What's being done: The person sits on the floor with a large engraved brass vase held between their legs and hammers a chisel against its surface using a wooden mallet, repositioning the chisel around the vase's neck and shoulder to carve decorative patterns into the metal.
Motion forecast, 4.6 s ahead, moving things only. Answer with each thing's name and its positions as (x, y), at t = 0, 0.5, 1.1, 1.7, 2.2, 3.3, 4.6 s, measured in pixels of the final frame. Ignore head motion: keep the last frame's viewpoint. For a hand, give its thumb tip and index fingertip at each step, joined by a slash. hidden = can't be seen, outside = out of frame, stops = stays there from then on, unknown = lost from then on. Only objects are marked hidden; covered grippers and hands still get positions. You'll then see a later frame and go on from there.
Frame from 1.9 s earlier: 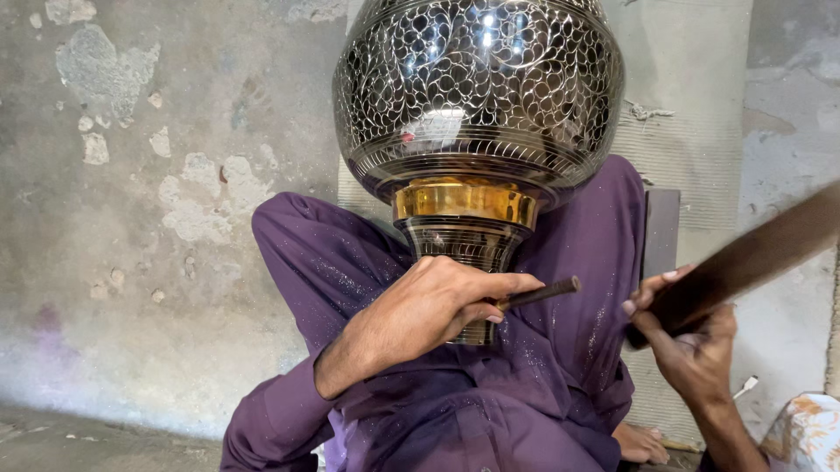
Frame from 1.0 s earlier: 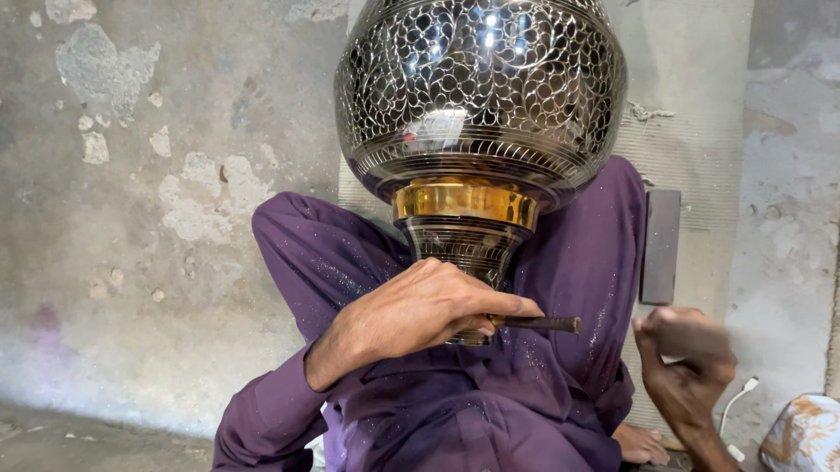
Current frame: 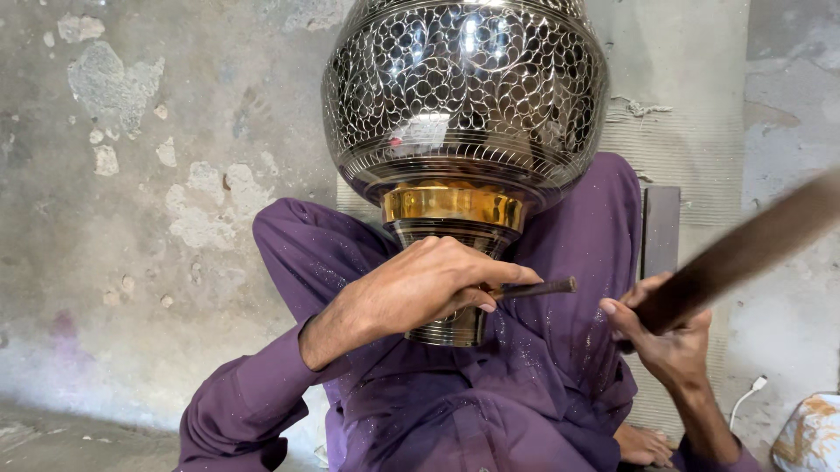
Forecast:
thin metal chisel: (525, 290) (515, 269) (474, 256) (439, 270) (437, 273) (487, 262) (517, 280)
flat wooden mallet: (735, 258) (734, 222) (540, 196) (490, 166) (473, 203) (563, 213) (603, 270)
left hand: (494, 309)/(534, 275) (494, 293)/(518, 247) (477, 283)/(474, 235) (461, 286)/(431, 249) (461, 288)/(431, 252) (486, 291)/(489, 236) (489, 303)/(518, 267)
right hand: (615, 302)/(635, 297) (621, 283)/(635, 277) (638, 236)/(634, 206) (601, 206)/(578, 122) (609, 206)/(545, 160) (642, 257)/(637, 213) (618, 314)/(626, 275)

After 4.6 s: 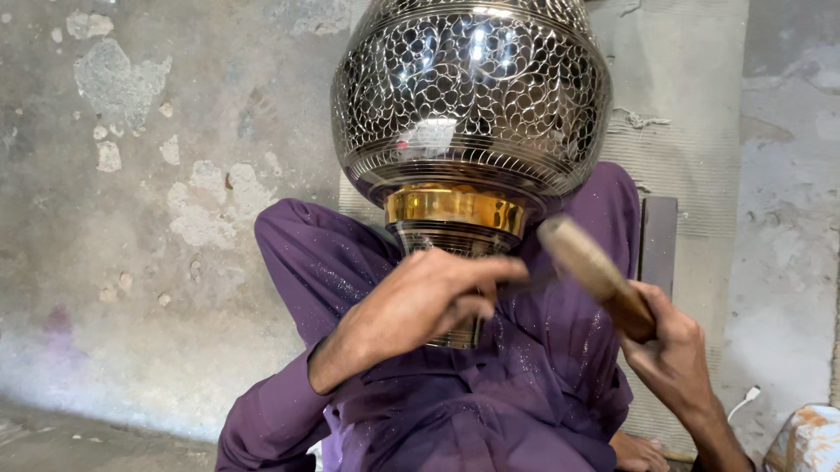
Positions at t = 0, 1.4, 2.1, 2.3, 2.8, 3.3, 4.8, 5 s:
thin metal chisel: (517, 285) (493, 259) (454, 255) (446, 262) (435, 278) (446, 267) (501, 254) (501, 255)
flat wooden mallet: (601, 278) (575, 225) (523, 94) (508, 190) (423, 161) (479, 167) (625, 201) (579, 235)
left hand: (489, 306)/(519, 272) (485, 281)/(489, 230) (468, 286)/(444, 242) (466, 282)/(439, 240) (461, 291)/(426, 259) (465, 286)/(441, 251) (485, 287)/(492, 237) (491, 277)/(499, 229)
right hand: (615, 322)/(624, 283) (642, 271)/(632, 230) (594, 196)/(596, 127) (645, 213)/(601, 154) (607, 230)/(565, 142) (628, 207)/(590, 133) (637, 261)/(639, 210) (665, 274)/(644, 227)

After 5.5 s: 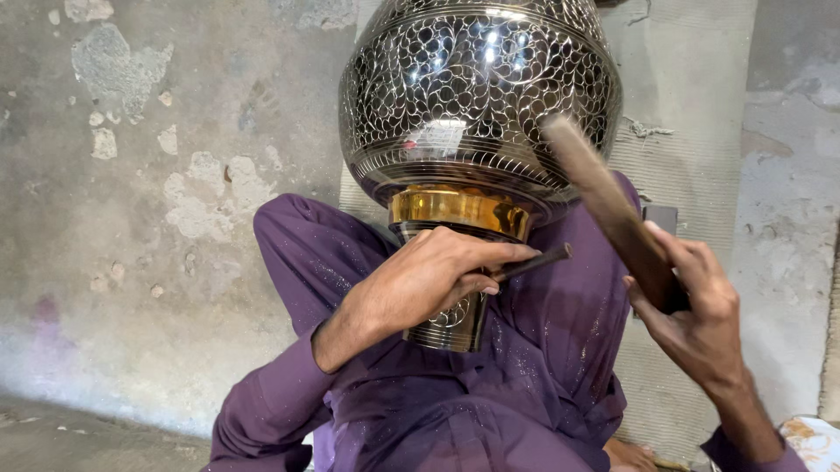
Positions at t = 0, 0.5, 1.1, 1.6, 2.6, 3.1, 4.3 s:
thin metal chisel: (522, 266) (527, 275) (480, 241) (444, 255) (430, 279) (438, 271) (477, 253)
flat wooden mallet: (617, 216) (608, 256) (633, 147) (485, 155) (384, 185) (464, 212) (547, 206)
left hand: (503, 294)/(538, 251) (487, 282)/(531, 254) (478, 278)/(474, 229) (465, 281)/(440, 242) (459, 286)/(429, 269) (461, 284)/(432, 257) (480, 280)/(468, 233)
right hand: (626, 288)/(652, 232) (624, 298)/(639, 257) (642, 224)/(659, 142) (615, 186)/(575, 115) (617, 220)/(564, 137) (618, 213)/(550, 157) (678, 225)/(626, 178)

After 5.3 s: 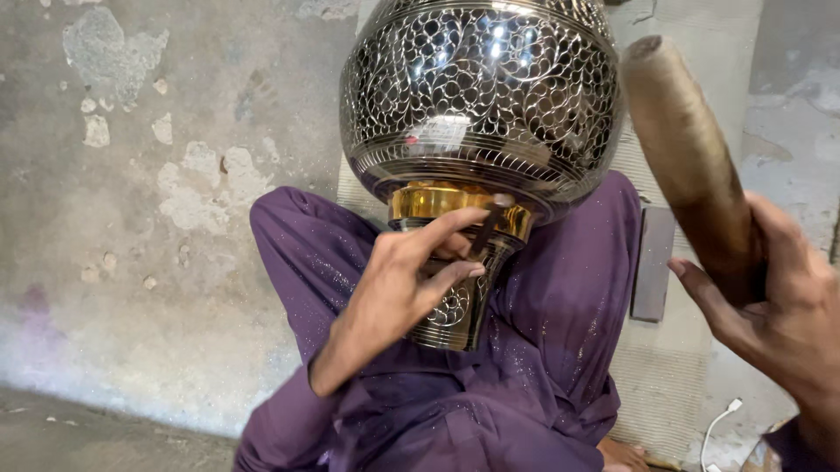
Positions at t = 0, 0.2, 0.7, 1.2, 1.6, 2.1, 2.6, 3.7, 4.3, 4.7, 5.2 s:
thin metal chisel: (484, 233) (506, 248) (522, 269) (501, 252) (469, 229) (437, 244) (430, 259) (436, 256) (448, 244) (460, 241) (464, 247)
flat wooden mallet: (696, 170) (642, 200) (612, 260) (622, 225) (628, 164) (464, 109) (422, 123) (436, 185) (484, 143) (506, 178) (531, 196)
left hand: (479, 270)/(484, 210) (488, 278)/(516, 226) (493, 284)/(540, 254) (490, 273)/(516, 220) (477, 267)/(462, 214) (461, 267)/(435, 236) (460, 275)/(431, 250) (464, 272)/(433, 246) (469, 267)/(442, 229) (476, 270)/(452, 227) (472, 268)/(455, 219)
right hand: (684, 268)/(745, 201) (652, 273)/(693, 209) (629, 286)/(646, 246) (652, 267)/(666, 218) (662, 224)/(622, 142) (621, 185)/(572, 100) (618, 184)/(576, 127) (589, 191)/(525, 135) (625, 198)/(588, 115) (628, 177)/(576, 130) (677, 191)/(611, 156)

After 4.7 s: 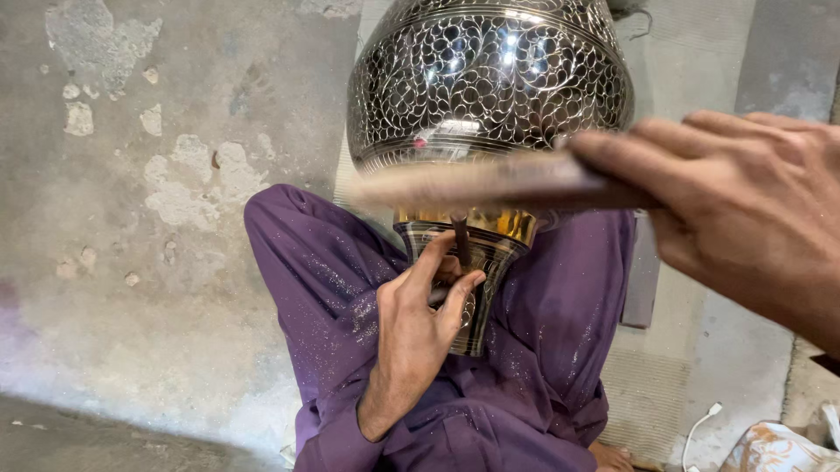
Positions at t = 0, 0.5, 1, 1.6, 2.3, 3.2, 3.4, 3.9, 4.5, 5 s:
thin metal chisel: (462, 245) (466, 251) (477, 254) (527, 271) (526, 283) (511, 260) (513, 258) (519, 268) (527, 284) (528, 301)
flat wooden mallet: (512, 185) (533, 203) (552, 208) (660, 251) (701, 300) (685, 267) (615, 270) (675, 281) (629, 281) (628, 315)
left hand: (477, 275)/(454, 231) (473, 273)/(458, 224) (485, 278)/(476, 232) (501, 293)/(542, 256) (489, 296)/(534, 268) (483, 286)/(516, 239) (488, 285)/(522, 237) (490, 292)/(527, 249) (500, 303)/(545, 267) (493, 302)/(529, 288)
right hand: (630, 188)/(583, 140) (674, 202)/(612, 167) (697, 224)/(627, 171) (608, 299)/(637, 284) (614, 321)/(638, 301) (627, 310)/(654, 294) (634, 317)/(650, 282) (648, 311)/(676, 295) (627, 325)/(651, 291) (610, 336)/(631, 310)

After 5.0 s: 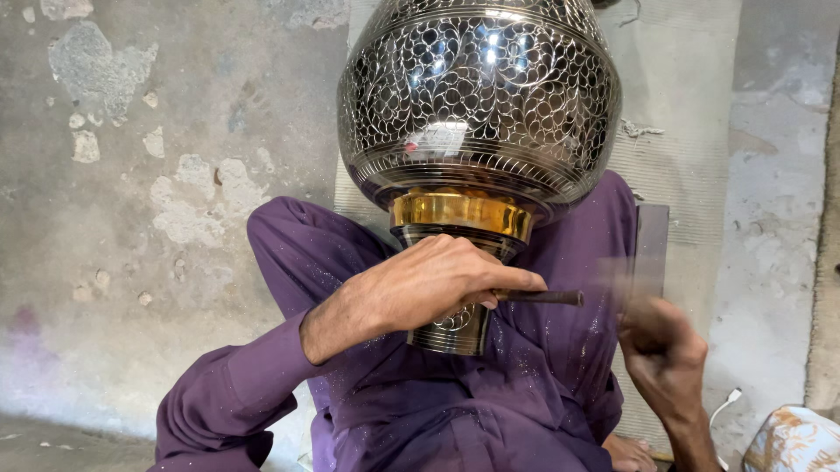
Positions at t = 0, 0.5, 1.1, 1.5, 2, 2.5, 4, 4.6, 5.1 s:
thin metal chisel: (532, 296) (516, 259) (527, 276) (526, 275) (519, 263) (495, 269) (496, 283) (518, 345) (506, 279)
flat wooden mallet: (637, 304) (650, 261) (656, 278) (653, 279) (626, 276) (651, 234) (615, 266) (771, 410) (659, 271)
left hand: (496, 299)/(532, 283) (494, 293)/(519, 236) (499, 305)/(536, 261) (496, 301)/(536, 260) (492, 294)/(524, 244) (469, 300)/(496, 249) (480, 308)/(509, 264) (469, 330)/(526, 326) (480, 306)/(510, 255)
right hand: (620, 326)/(639, 299) (628, 309)/(662, 277) (637, 312)/(662, 287) (645, 315)/(671, 288) (650, 321)/(662, 286) (618, 310)/(631, 281) (673, 304)/(673, 252) (691, 330)/(716, 323) (678, 312)/(702, 258)

